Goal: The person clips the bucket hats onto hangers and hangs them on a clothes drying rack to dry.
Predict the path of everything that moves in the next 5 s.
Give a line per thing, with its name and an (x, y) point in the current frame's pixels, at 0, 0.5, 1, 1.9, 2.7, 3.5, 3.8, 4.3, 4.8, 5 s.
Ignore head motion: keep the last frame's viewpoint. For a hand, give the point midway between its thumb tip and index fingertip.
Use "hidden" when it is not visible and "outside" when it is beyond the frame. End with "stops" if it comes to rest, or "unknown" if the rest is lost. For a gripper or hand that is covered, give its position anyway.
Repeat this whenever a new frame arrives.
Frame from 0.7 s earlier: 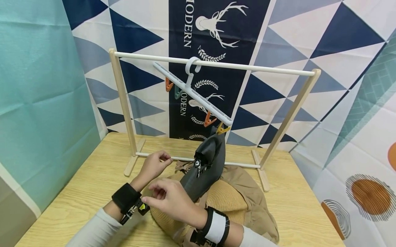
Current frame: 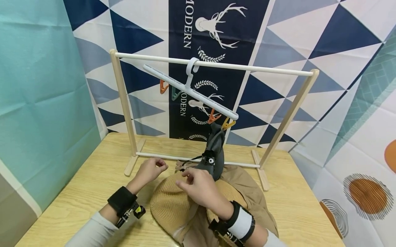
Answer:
tan bucket hat with woven crown: (178, 211) (178, 211) (178, 211) (178, 211) (182, 218) (182, 217) (183, 217) (183, 217) (187, 217) (188, 220)
left hand: (173, 167) (172, 174) (169, 183) (169, 190) (166, 194) (165, 195) (167, 195) (168, 193) (169, 186) (170, 184)
right hand: (185, 179) (197, 177) (184, 175) (171, 197) (171, 193) (173, 200) (176, 202) (176, 200) (174, 189) (175, 187)

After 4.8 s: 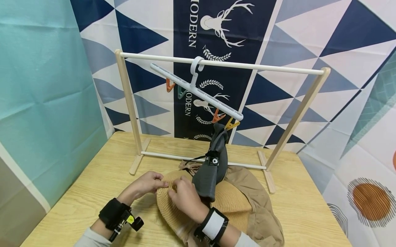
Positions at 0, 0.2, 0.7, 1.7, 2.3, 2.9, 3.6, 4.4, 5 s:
tan bucket hat with woven crown: (179, 217) (179, 217) (178, 215) (174, 212) (172, 208) (163, 204) (159, 199) (160, 188) (161, 179)
left hand: (172, 185) (173, 184) (173, 176) (174, 165) (173, 160) (171, 154) (170, 149) (171, 141) (174, 134)
right hand: (177, 189) (177, 187) (177, 187) (178, 183) (179, 179) (181, 175) (185, 169) (190, 155) (185, 144)

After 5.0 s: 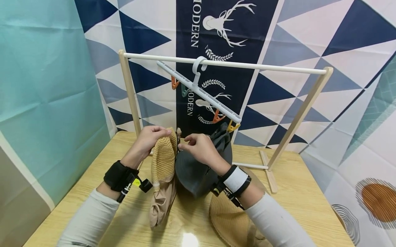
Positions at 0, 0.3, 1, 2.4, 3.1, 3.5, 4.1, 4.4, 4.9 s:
tan bucket hat with woven crown: (163, 176) (166, 173) (168, 173) (172, 166) (177, 161) (180, 159) (185, 157) stops
left hand: (176, 133) (181, 131) (185, 132) (186, 132) (192, 126) (195, 124) (201, 122) (203, 122) (206, 123)
right hand: (188, 143) (181, 148) (181, 153) (188, 144) (204, 131) (214, 124) (224, 119) stops

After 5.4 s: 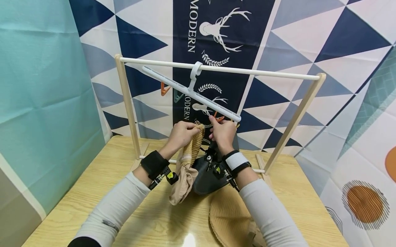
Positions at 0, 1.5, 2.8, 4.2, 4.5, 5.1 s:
left hand: (206, 128) (209, 128) (213, 127) (211, 129) (210, 130) (202, 140)
right hand: (217, 120) (218, 119) (215, 122) (213, 125) (215, 129) (222, 140)

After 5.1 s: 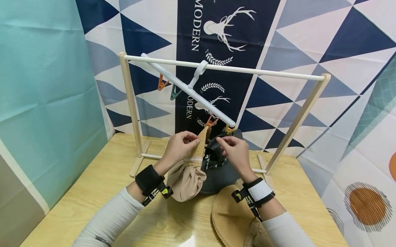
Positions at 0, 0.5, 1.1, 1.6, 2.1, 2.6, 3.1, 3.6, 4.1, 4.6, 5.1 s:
tan bucket hat with woven crown: (241, 220) (241, 220) (241, 220) (241, 220) (241, 220) (241, 220) (243, 213) (244, 214) (241, 216) (236, 218) (229, 217)
left hand: (205, 139) (198, 152) (193, 160) (194, 167) (192, 171) (185, 177) (179, 181) (182, 181) (182, 179) stops
right hand: (224, 139) (231, 155) (230, 176) (235, 197) (238, 207) (237, 210) (239, 209) (240, 209) (240, 210) (240, 208) (240, 201)

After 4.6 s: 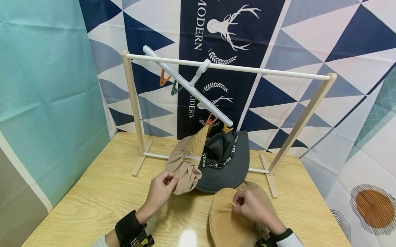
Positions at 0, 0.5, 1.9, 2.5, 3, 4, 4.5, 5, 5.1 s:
tan bucket hat with woven crown: (240, 220) (233, 219) (217, 206) (217, 204) (211, 203) (204, 201) (200, 201) (193, 195) (191, 193)
left hand: (185, 179) (186, 178) (197, 171) (200, 169) (205, 171) (212, 171) (206, 168) (196, 158) (194, 155)
right hand: (242, 209) (242, 202) (232, 180) (231, 176) (226, 175) (228, 174) (227, 167) (222, 157) (220, 155)

